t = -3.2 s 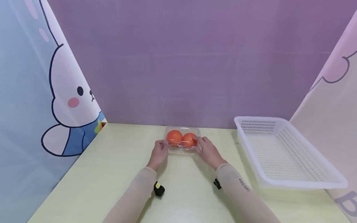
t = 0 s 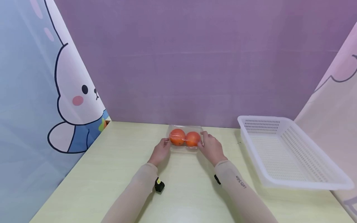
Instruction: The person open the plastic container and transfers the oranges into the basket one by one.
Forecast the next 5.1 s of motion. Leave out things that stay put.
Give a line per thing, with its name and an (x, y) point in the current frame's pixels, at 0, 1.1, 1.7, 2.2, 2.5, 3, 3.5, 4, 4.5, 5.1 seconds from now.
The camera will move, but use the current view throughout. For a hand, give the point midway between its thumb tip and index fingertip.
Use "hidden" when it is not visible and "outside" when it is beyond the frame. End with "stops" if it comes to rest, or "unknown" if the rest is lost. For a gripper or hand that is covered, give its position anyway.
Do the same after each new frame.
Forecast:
clear plastic clamshell container: (185, 139) (186, 136) (186, 135) (187, 130) (188, 131) (187, 131) (186, 135) (187, 138) (187, 140) (187, 144)
orange: (193, 139) (193, 139) (193, 139) (193, 139) (193, 139) (193, 139) (194, 145) (194, 147) stops
left hand: (168, 140) (168, 141) (168, 141) (168, 141) (169, 141) (168, 139) (168, 142) (168, 145) (168, 147) (168, 148)
right hand: (200, 138) (201, 129) (203, 129) (202, 133) (203, 135) (203, 138) (202, 141) (202, 143) stops

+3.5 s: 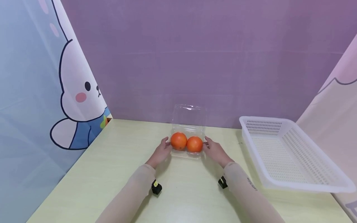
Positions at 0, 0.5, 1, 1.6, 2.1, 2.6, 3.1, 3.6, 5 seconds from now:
clear plastic clamshell container: (187, 134) (188, 137) (188, 139) (188, 143) stops
right hand: (203, 140) (203, 142) (204, 144) (204, 145) (205, 145) (204, 142) (194, 143) (191, 147) (190, 148)

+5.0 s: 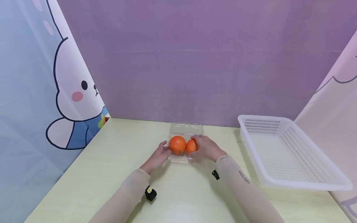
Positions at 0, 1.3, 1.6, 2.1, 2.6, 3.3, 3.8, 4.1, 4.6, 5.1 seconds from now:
orange: (192, 147) (194, 142) (195, 140) (198, 136) (202, 133) (210, 130) (223, 129) (230, 129) (245, 126) (258, 125)
right hand: (189, 147) (190, 143) (192, 141) (194, 135) (198, 133) (206, 130) (220, 130) (227, 130) (242, 126) (254, 123)

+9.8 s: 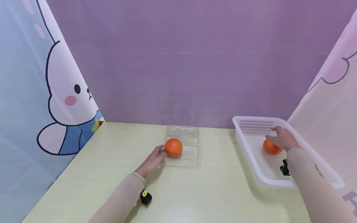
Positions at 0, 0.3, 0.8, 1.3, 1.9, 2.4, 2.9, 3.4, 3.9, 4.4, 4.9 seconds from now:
right hand: (269, 134) (265, 130) (256, 124) (246, 119) (233, 120) (227, 122) (220, 125) (211, 128) (202, 133) (191, 135) (183, 138)

